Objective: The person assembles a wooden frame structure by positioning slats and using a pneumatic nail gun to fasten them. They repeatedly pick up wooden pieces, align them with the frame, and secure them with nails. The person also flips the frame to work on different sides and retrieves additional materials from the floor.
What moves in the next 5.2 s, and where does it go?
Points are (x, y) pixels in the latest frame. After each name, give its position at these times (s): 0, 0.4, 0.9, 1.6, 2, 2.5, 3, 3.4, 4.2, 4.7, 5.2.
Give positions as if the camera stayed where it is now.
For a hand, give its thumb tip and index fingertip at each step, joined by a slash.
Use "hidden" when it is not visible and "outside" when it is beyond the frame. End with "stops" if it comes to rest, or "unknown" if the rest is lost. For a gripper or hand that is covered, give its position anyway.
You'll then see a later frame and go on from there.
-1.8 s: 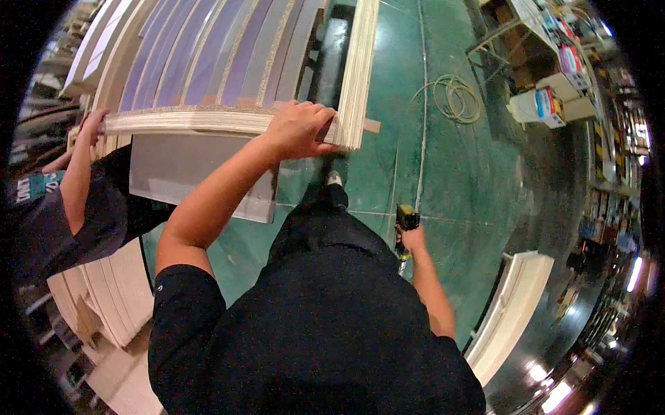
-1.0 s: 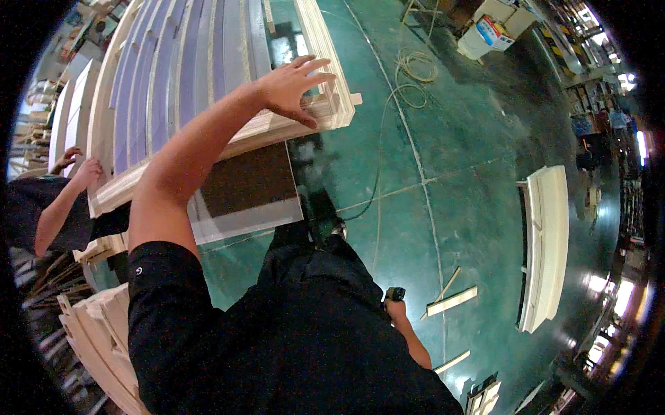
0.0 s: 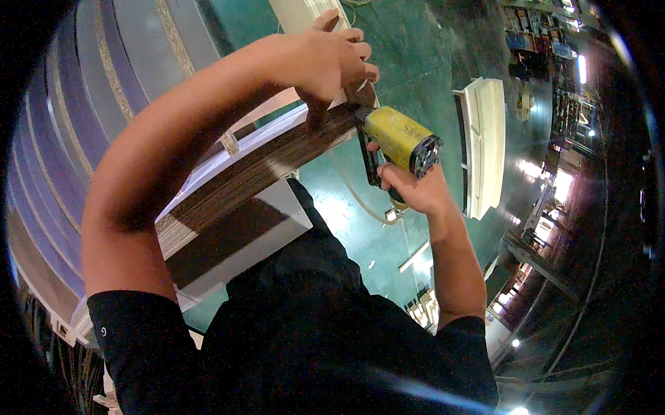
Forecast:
yellow pneumatic nail gun: (397, 145) (399, 142) (398, 145) (394, 142) (396, 147) (394, 150) (396, 147) (366, 200) (290, 250) (230, 280) (207, 295)
left hand: (319, 84)/(367, 77) (308, 109)/(373, 79) (315, 97)/(372, 80) (311, 88)/(367, 78) (310, 90)/(368, 80) (308, 89)/(367, 79) (308, 88)/(368, 81) (305, 109)/(370, 70) (116, 329)/(105, 332) (83, 310)/(61, 302) (78, 305)/(64, 296)
right hand: (381, 168)/(379, 146) (381, 166)/(374, 147) (382, 168)/(375, 149) (378, 166)/(374, 145) (376, 170)/(378, 148) (380, 174)/(375, 154) (381, 169)/(379, 147) (351, 222)/(361, 201) (288, 257)/(293, 253) (230, 289)/(232, 280) (210, 302)/(212, 294)

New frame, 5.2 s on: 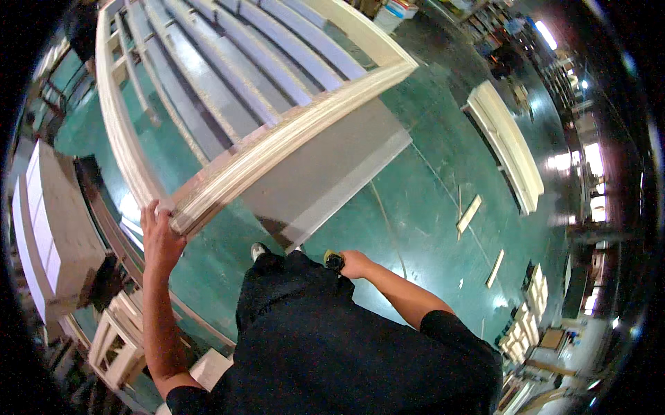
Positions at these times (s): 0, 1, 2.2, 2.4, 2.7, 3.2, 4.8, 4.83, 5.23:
yellow pneumatic nail gun: (334, 261) (337, 254) (287, 293) (284, 289) (283, 290) (278, 284) (257, 224) (260, 212) (254, 183)
left hand: (179, 237)/(168, 213) (173, 233)/(168, 211) (172, 236)/(191, 222) (169, 236)/(190, 221) (169, 239)/(190, 223) (168, 235)/(190, 217) (170, 233)/(195, 212) stops
right hand: (338, 267)/(339, 261) (342, 264)/(343, 259) (280, 299)/(289, 299) (276, 298)/(285, 298) (277, 299)/(285, 298) (273, 295)/(282, 289) (232, 237)/(248, 228) (236, 226)/(252, 220) (240, 197)/(245, 187)

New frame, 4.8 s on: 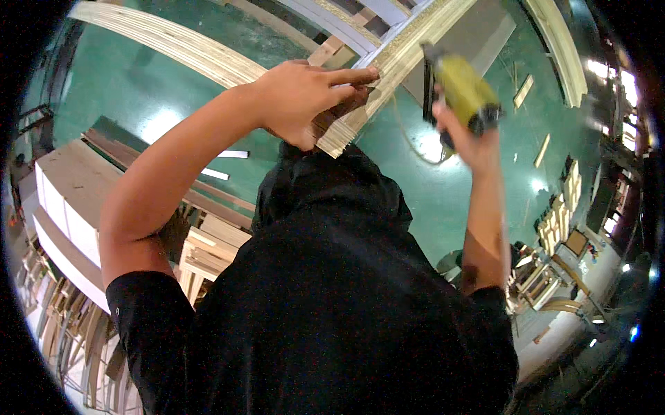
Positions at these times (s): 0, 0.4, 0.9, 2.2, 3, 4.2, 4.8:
yellow pneumatic nail gun: (459, 93) (442, 57) (421, 73) (342, 190) (346, 190) (367, 175) (365, 176)
left hand: (311, 136)/(352, 95) (303, 138)/(355, 92) (310, 135)/(343, 93) (310, 135)/(356, 84) (281, 119)/(353, 88) (305, 125)/(372, 99) (307, 121)/(376, 96)
right hand: (431, 109)/(437, 100) (429, 74)/(423, 61) (409, 92)/(417, 74) (334, 191)/(336, 190) (342, 187)/(343, 184) (361, 175)/(358, 169) (363, 172)/(357, 170)

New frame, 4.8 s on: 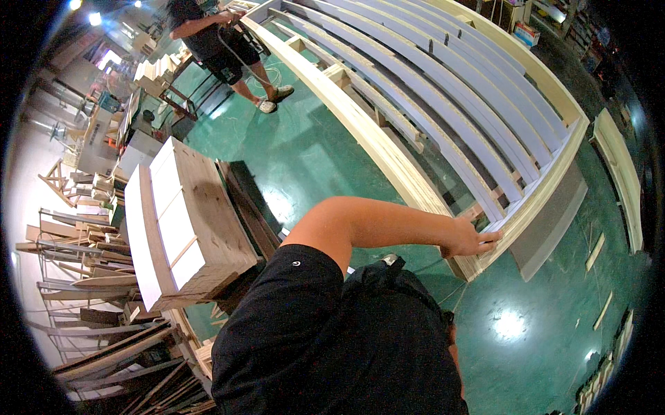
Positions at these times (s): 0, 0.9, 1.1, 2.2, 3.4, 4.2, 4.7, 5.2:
yellow pneumatic nail gun: (449, 322) (447, 330) (448, 321) (497, 274) (495, 269) (496, 272) (496, 275) (494, 278)
right hand: (448, 317)/(444, 315) (448, 325)/(445, 319) (442, 323)/(448, 320) (483, 294)/(498, 270) (485, 288)/(492, 265) (486, 291)/(495, 268) (483, 299)/(495, 267) (482, 303)/(494, 267)

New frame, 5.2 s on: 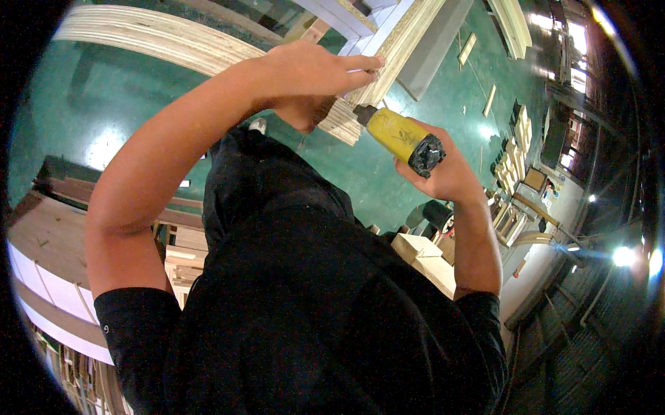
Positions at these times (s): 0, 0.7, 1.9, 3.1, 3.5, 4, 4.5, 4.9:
yellow pneumatic nail gun: (400, 137) (385, 181) (491, 121) hidden hidden hidden hidden hidden
left hand: (308, 105)/(360, 74) (333, 96)/(379, 63) outside unknown
right hand: (392, 174)/(395, 122) (380, 192)/(384, 184) (491, 126)/(492, 115) unknown

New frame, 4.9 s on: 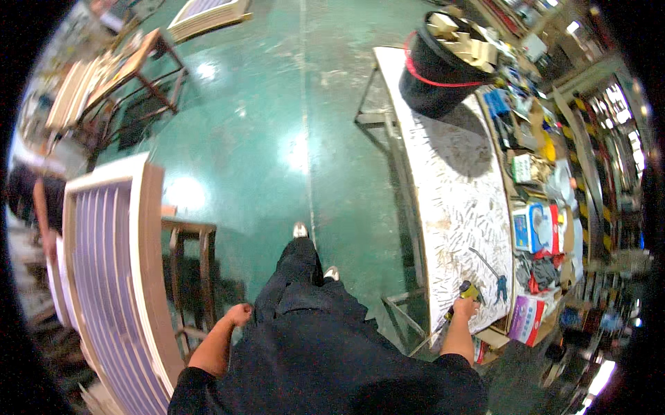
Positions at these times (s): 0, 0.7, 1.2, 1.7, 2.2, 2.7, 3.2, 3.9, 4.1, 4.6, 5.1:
yellow pneumatic nail gun: (467, 295) hidden hidden hidden hidden hidden hidden hidden hidden (435, 353) (460, 310)
small plywood block: hidden hidden hidden hidden (263, 248) (238, 384) outside (184, 411) (184, 406) hidden hidden
small plywood block: hidden hidden hidden hidden (273, 214) (178, 308) (173, 326) (171, 321) (169, 320) (156, 347) (142, 359)
left hand: (249, 313)/(249, 311) (434, 42)/(438, 43) (301, 213)/(300, 211) (314, 207)/(310, 205) (281, 261)/(231, 269) (237, 379)/(237, 388) outside (189, 411)/(180, 412) (185, 404)/(177, 408) (186, 412)/(182, 412) (194, 411)/(194, 409)
right hand: (463, 296)/(471, 300) (477, 53)/(479, 42) (467, 40)/(448, 19) (442, 12)/outside (279, 234)/(247, 236) (150, 343)/(144, 337) (155, 352)/(150, 350) (164, 352)/(149, 341) (164, 352)/(148, 340) (165, 375)/(149, 369) (443, 304)/(459, 293)

